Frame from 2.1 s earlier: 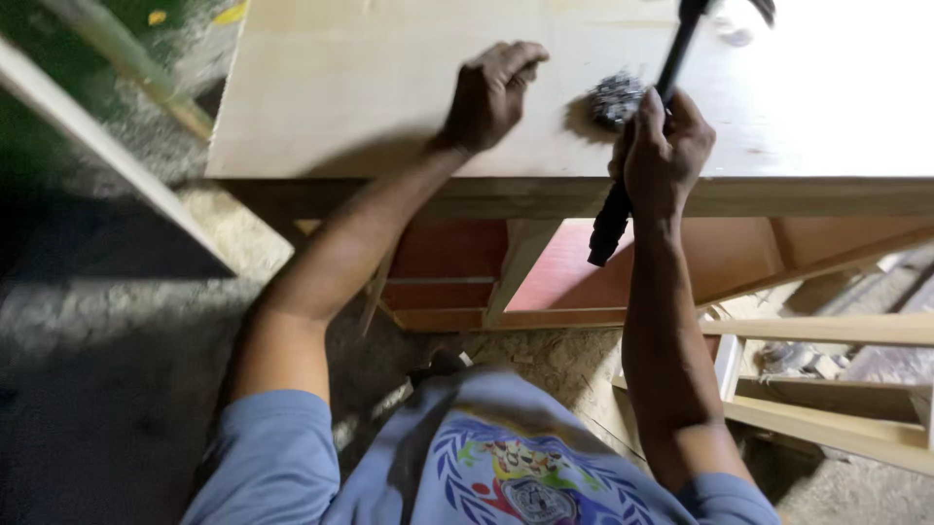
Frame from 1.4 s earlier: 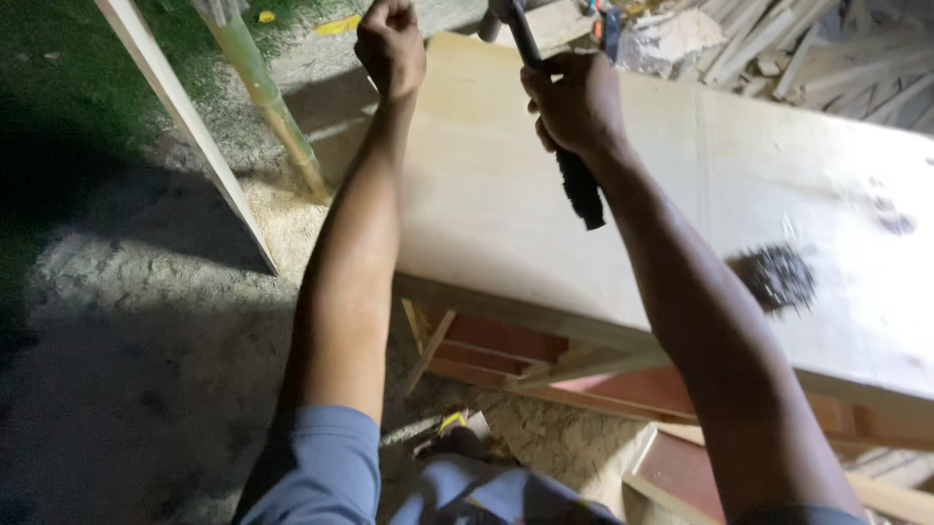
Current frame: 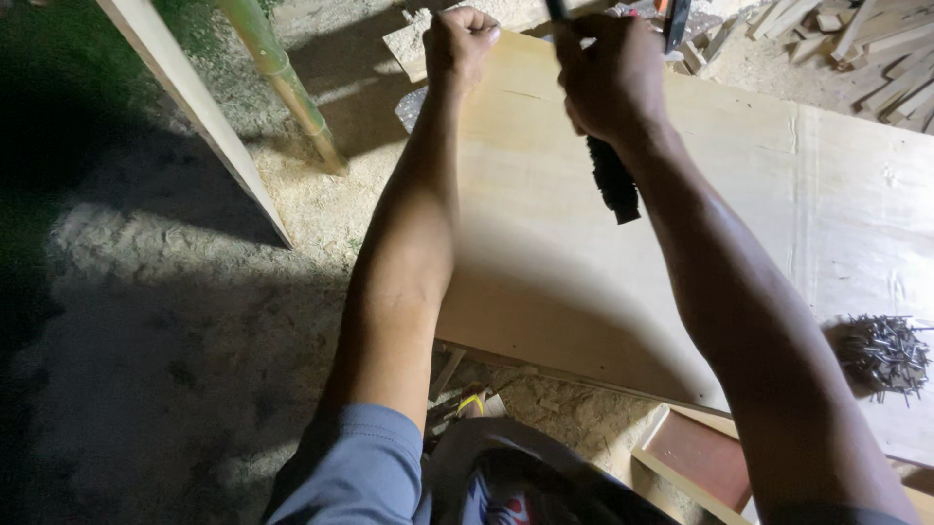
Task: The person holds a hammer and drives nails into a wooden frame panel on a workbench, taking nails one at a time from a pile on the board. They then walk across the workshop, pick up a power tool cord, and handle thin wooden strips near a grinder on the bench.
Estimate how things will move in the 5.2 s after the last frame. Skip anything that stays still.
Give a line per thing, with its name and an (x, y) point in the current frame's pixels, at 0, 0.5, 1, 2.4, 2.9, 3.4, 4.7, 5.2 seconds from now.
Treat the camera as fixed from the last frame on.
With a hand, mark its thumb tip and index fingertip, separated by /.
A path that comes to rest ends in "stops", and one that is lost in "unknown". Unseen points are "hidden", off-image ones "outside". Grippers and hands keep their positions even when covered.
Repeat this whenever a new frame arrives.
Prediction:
black-handled claw hammer: (578, 61) (529, 69) (512, 54) (517, 108) (726, 222) (894, 334) (932, 312) (659, 240)
left hand: (505, 15)/(500, 19) (478, 14)/(472, 18) (429, 22)/(430, 41) outside (666, 74)/(660, 74) (791, 327)/(804, 317) (772, 201)/(796, 192) (463, 84)/(459, 111)
right hand: (550, 24)/(552, 57) (510, 35)/(518, 69) (494, 27)/(498, 52) (494, 93)/(506, 111) (728, 207)/(710, 212) outside/(887, 315) outside/(897, 316) (653, 235)/(641, 226)

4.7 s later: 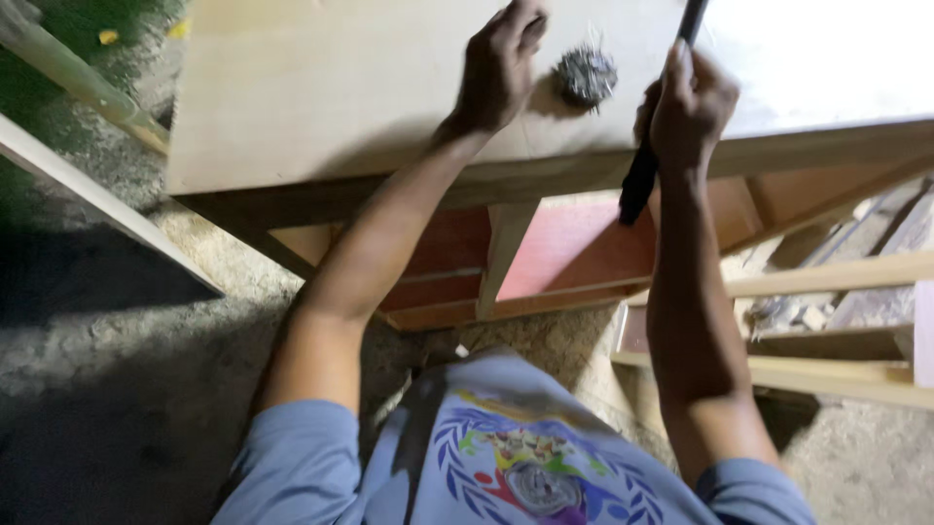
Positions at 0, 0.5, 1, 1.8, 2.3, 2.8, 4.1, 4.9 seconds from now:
black-handled claw hammer: (676, 61) (427, 74) (329, 59) (303, 91) (285, 73) (273, 63) (261, 91) (688, 86)
left hand: (531, 24)/(540, 5) (237, 17)/(245, 44) (217, 46)/(214, 48) (237, 88)/(232, 92) (238, 96)/(235, 102) (235, 105)/(232, 93) (201, 106)/(185, 69) (580, 95)/(588, 72)
right hand: (677, 39)/(657, 78) (413, 66)/(415, 71) (306, 56)/(320, 63) (278, 95)/(302, 93) (252, 74)/(271, 74) (230, 54)/(251, 58) (238, 98)/(264, 109) (701, 42)/(681, 66)

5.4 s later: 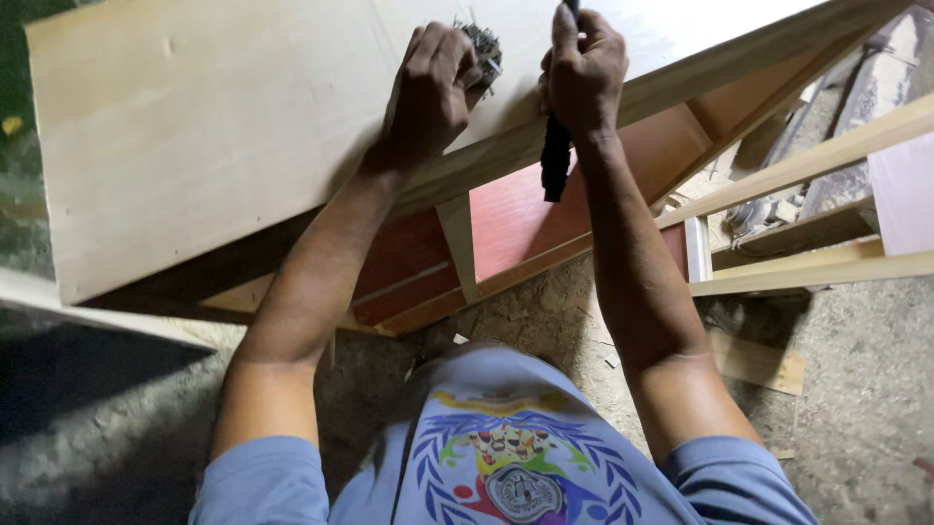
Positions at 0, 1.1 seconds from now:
black-handled claw hammer: (566, 51) (591, 51)
left hand: (455, 73)/(459, 69) (496, 79)/(490, 65)
right hand: (562, 8)/(551, 30) outside/(580, 14)

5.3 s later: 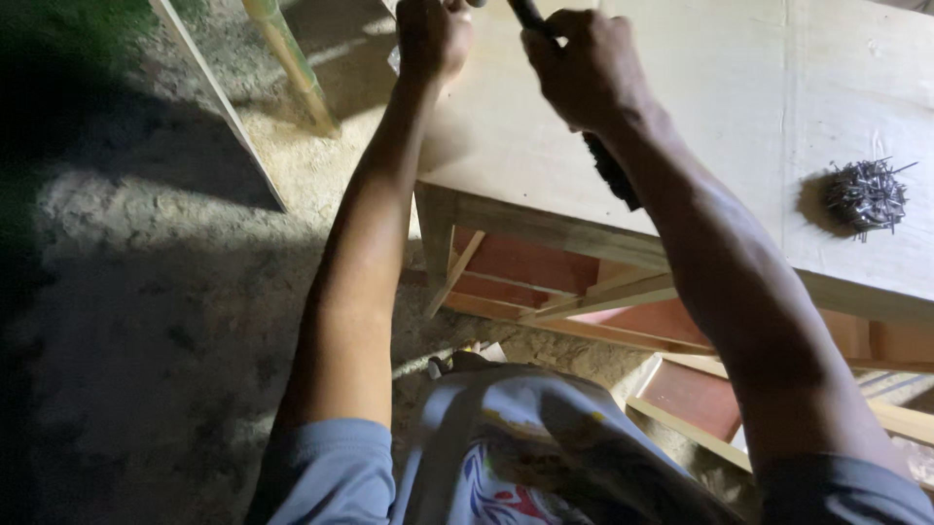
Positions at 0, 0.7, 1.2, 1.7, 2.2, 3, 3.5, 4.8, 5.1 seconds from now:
black-handled claw hammer: (559, 66) (566, 71) (553, 56) (571, 81) (513, 111) (521, 129) (795, 199) (908, 226) (933, 217)
right hand: (533, 29)/(540, 53) (541, 8)/(551, 46) (534, 37)/(539, 62) (526, 24)/(528, 40) (489, 91)/(500, 103) (499, 125)/(508, 133) (811, 154)/(778, 177) outside/(909, 197) outside/(922, 208)

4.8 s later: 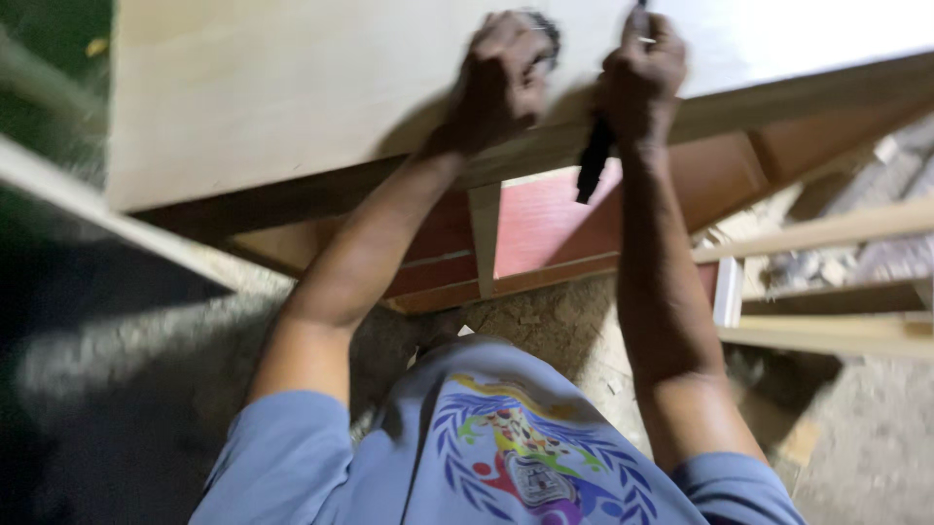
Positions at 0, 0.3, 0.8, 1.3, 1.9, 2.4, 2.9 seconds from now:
black-handled claw hammer: (630, 55) (644, 38) (652, 26) outside outside outside outside
left hand: (536, 65)/(542, 53) (537, 44)/(538, 32) outside outside outside outside outside
right hand: (639, 3)/(619, 30) (647, 3)/(633, 34) outside/(635, 27) outside outside outside outside

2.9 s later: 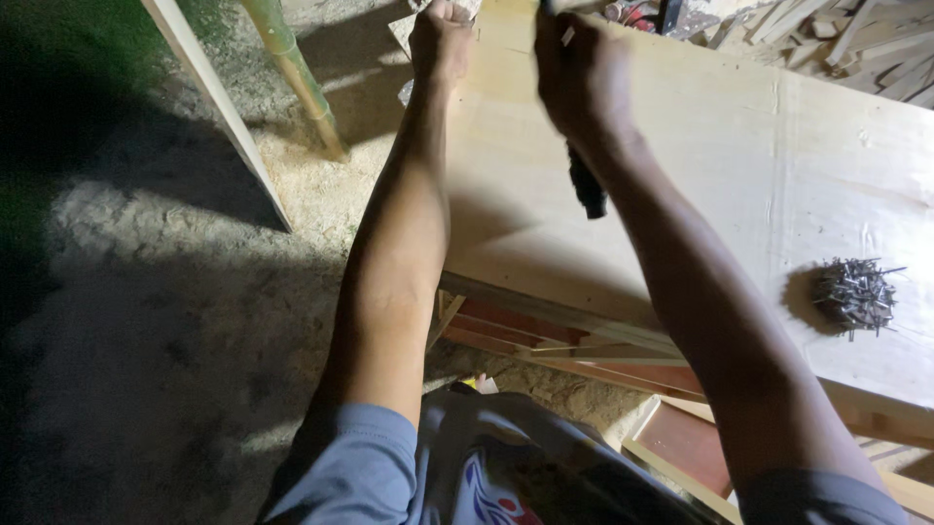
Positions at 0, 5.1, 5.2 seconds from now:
black-handled claw hammer: (563, 66) outside outside
right hand: (540, 12)/(549, 47) outside outside

